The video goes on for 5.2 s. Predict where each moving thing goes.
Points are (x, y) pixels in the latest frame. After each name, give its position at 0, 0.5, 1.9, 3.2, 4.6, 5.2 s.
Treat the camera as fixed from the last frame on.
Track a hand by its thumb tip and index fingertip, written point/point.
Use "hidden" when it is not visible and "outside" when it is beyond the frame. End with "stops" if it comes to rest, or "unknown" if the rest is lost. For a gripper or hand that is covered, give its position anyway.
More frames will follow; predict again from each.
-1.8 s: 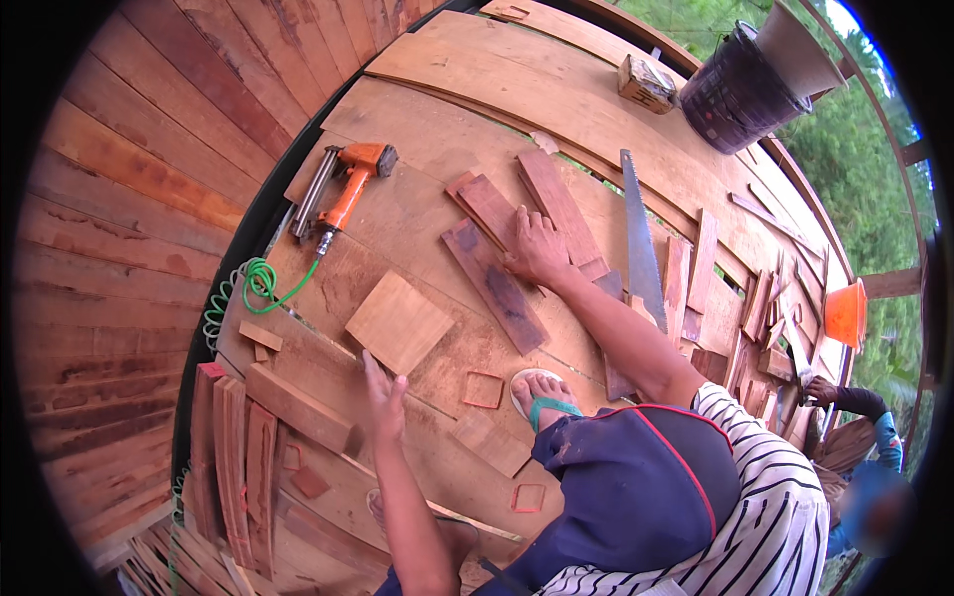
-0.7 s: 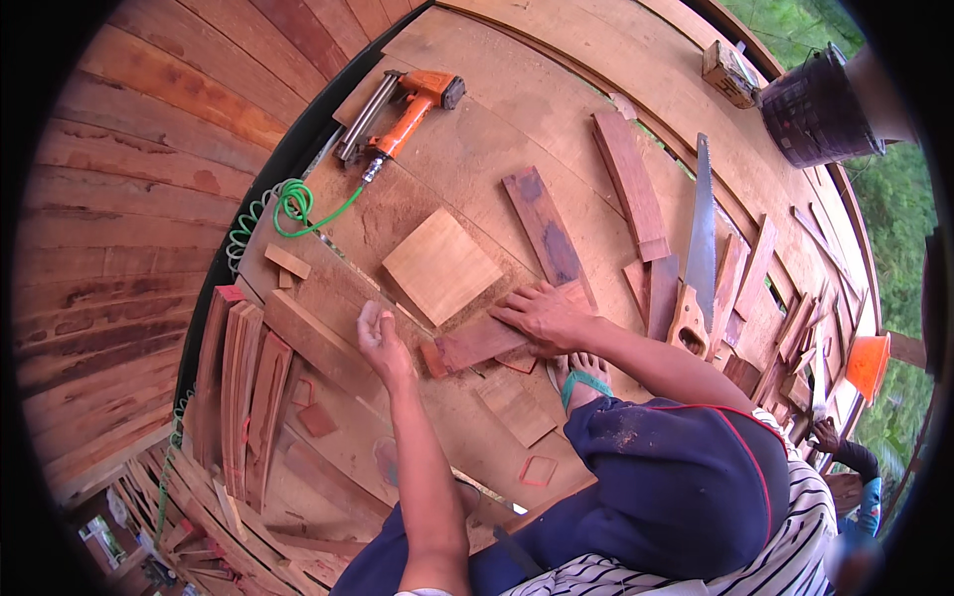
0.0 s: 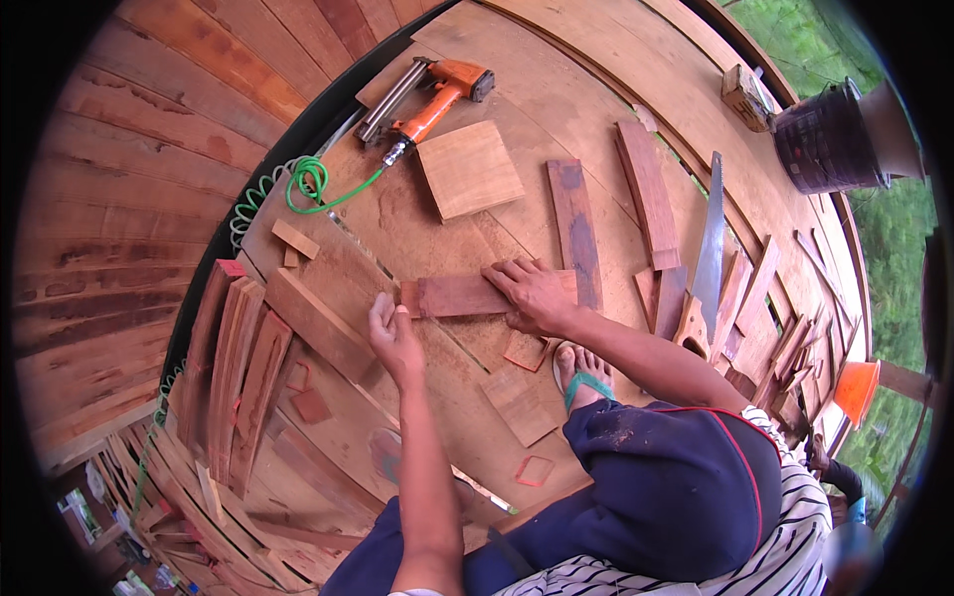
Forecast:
dark reddish-brown plank: (495, 294) (496, 301) (520, 311) (506, 260) (494, 266) (495, 267)
orange-brown plank: (480, 298) (480, 304) hidden (506, 320) stops
pale square wood block: (470, 168) (462, 172) (486, 259) (396, 263) (396, 252) (381, 269)
left hand: (399, 306)/(383, 294) (423, 307)/(393, 295) (461, 267)/(438, 229) (387, 295)/(367, 289) (408, 281)/(396, 271) (389, 294)/(376, 279)
right hand: (514, 316)/(488, 271) (493, 222)/(476, 151) (518, 258)/(504, 220) (526, 282)/(525, 238) (520, 288)/(508, 238) (518, 290)/(507, 241)

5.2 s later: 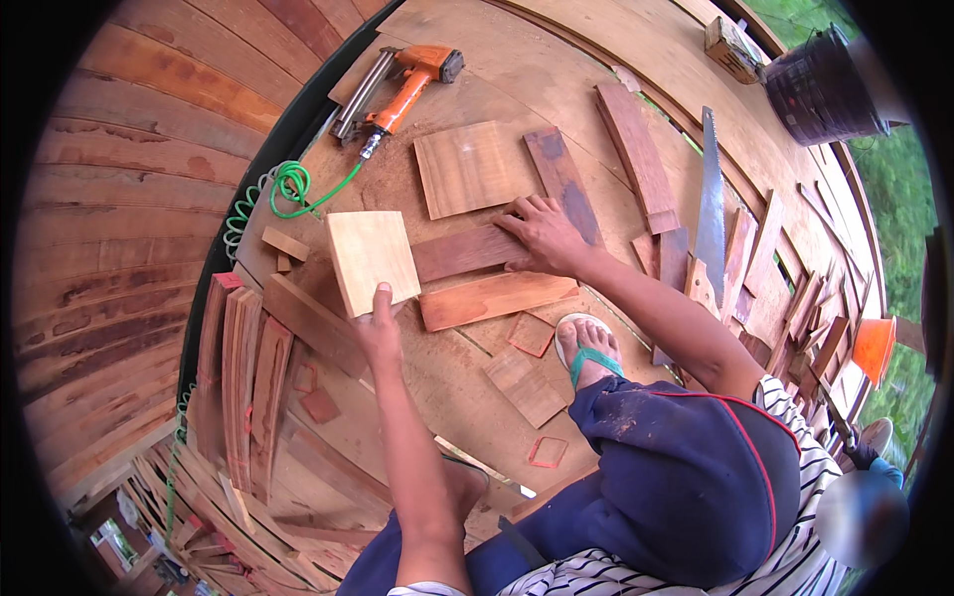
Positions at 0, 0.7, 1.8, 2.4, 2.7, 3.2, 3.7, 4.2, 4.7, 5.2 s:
dark reddish-brown plank: (484, 246) (486, 244) (497, 280) (496, 291) (497, 293) (498, 292) (496, 295) (508, 266) (503, 248) (493, 258)
pale square wood block: (373, 261) (368, 263) (393, 332) (410, 339) (412, 345) (414, 345) (414, 344) (375, 284) (407, 238) (392, 243)
left hand: (381, 285)/(369, 271) (377, 289)/(361, 272) (370, 322)/(373, 314) (392, 317)/(399, 283) (394, 328)/(402, 301) (403, 319)/(416, 285) (398, 321)/(411, 287) (344, 287)/(342, 240) (399, 221)/(393, 210) (392, 264)/(391, 248)
right hand: (514, 267)/(496, 218) (518, 264)/(508, 215) (535, 296)/(519, 250) (526, 311)/(513, 265) (524, 312)/(510, 266) (527, 312)/(511, 264) (526, 316)/(511, 268) (542, 290)/(532, 241) (535, 272)/(526, 224) (525, 277)/(508, 231)

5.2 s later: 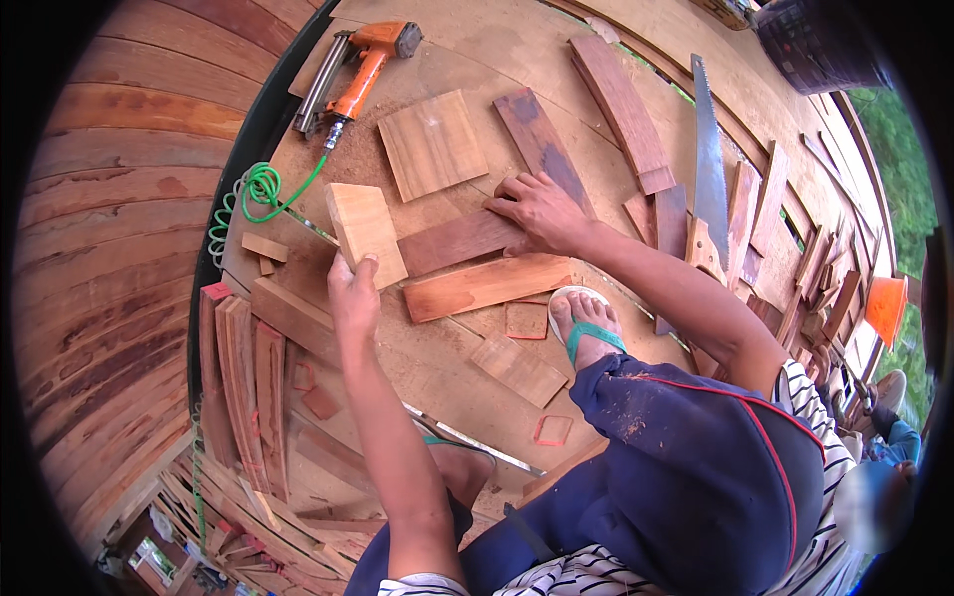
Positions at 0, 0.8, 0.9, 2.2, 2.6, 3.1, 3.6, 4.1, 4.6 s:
orange-brown plank: (489, 285) (489, 285) (489, 285) (484, 324) (509, 201) (481, 167) (472, 180) (453, 192) (460, 200)
tan square wood block with streaked grain: (432, 145) (432, 145) (432, 145) (432, 145) (432, 145) (432, 145) (429, 131) (411, 137) (401, 139)
left hand: (369, 256)/(367, 238) (368, 270)/(368, 250) (366, 270)/(369, 249) (377, 256)/(380, 237) (336, 240)/(367, 224) (335, 244)/(363, 231) (337, 245)/(365, 230) (337, 262)/(361, 235) (337, 258)/(364, 234)
right hand: (512, 252)/(489, 205) (506, 258)/(483, 209) (511, 255)/(489, 206) (509, 310)/(497, 292) (527, 225)/(501, 175) (495, 191)/(465, 142) (484, 201)/(448, 163) (459, 216)/(430, 175) (466, 217)/(446, 173)

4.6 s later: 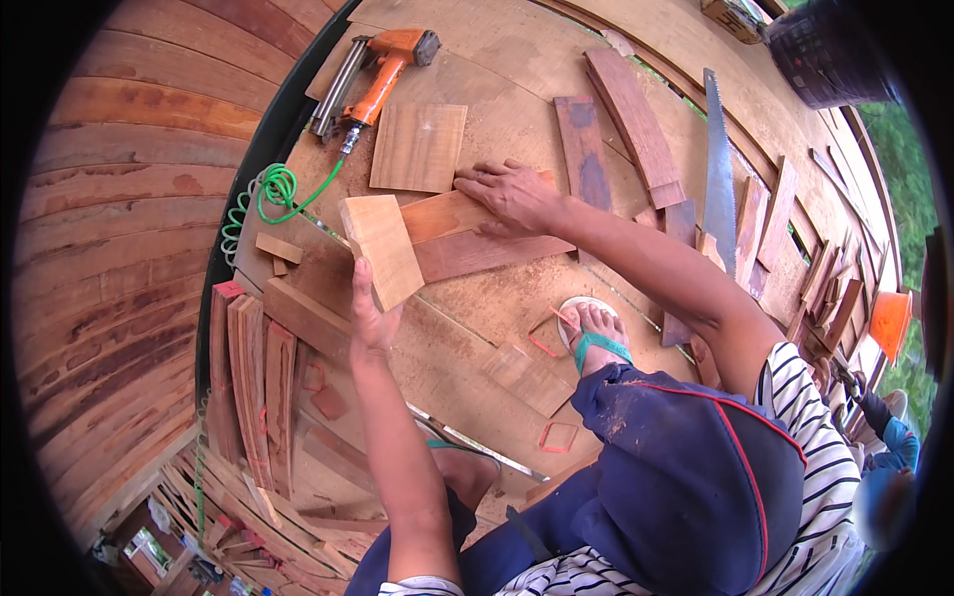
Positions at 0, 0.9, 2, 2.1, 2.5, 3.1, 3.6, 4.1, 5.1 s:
dark reddish-brown plank: (495, 247) (498, 266) (501, 265) (502, 265) (495, 266) (502, 264) stops
orange-brown plank: (474, 207) (487, 225) (487, 223) (488, 223) (474, 227) (482, 221) stops
pale square wood block: (383, 250) (401, 258) (401, 260) (400, 259) (367, 255) (382, 277) (380, 275) (385, 274) (388, 272)
left hand: (353, 262)/(379, 238) (381, 262)/(394, 248) (394, 267)/(392, 249) (388, 268)/(388, 248) (382, 289)/(360, 273) (416, 304)/(405, 299) stops
right hand: (480, 225)/(461, 181) (514, 288)/(472, 218) stops

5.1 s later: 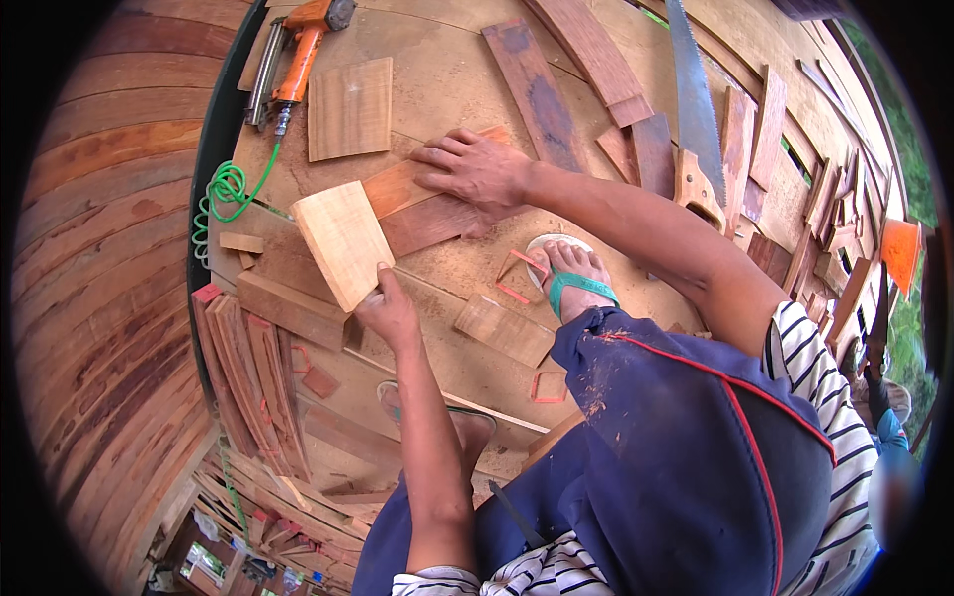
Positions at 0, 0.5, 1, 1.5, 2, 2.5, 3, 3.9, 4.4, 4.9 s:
pale square wood block: (344, 244) (343, 247) (336, 248) (336, 247) (338, 245) (338, 247) (341, 247) (301, 255) (315, 266) (355, 291)
left hand: (381, 265)/(368, 260) (377, 266)/(366, 263) (371, 267)/(361, 263) (371, 264)/(366, 262) (371, 265)/(364, 261) (372, 267)/(363, 262) (375, 264)/(369, 262) (313, 298)/(304, 280) (307, 308)/(298, 287) (326, 321)/(325, 296)
right hand: (472, 233)/(421, 176) (474, 234)/(423, 178) (474, 236)/(418, 193) (450, 216)/(419, 192) (459, 176)/(440, 174) (463, 188)/(442, 177) (462, 182)/(440, 166) (530, 131)/(533, 89) (524, 136)/(514, 97) (479, 191)/(456, 147)

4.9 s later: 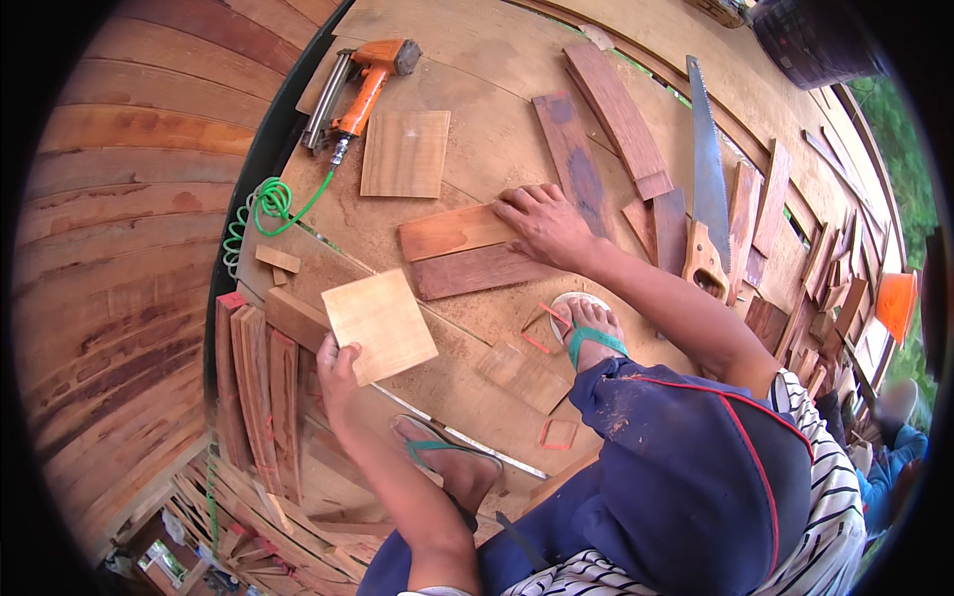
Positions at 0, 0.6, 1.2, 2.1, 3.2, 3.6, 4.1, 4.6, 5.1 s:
dark reddish-brown plank: (489, 267) (489, 267) (489, 267) (520, 260) (528, 144) stops
orange-brown plank: (477, 226) (525, 208) (517, 184) stops
left hand: (353, 348)/(353, 325) (365, 351)/(351, 348) (362, 350)/(348, 354) (329, 358)/(304, 368) stops
right hand: (512, 246)/(496, 204) (555, 233)/(536, 181) (542, 209)/(530, 160) (564, 272)/(538, 224) (528, 217)/(499, 142) (524, 206)/(499, 136) (522, 203)/(502, 132) (521, 203)/(499, 132) (506, 274)/(486, 196)

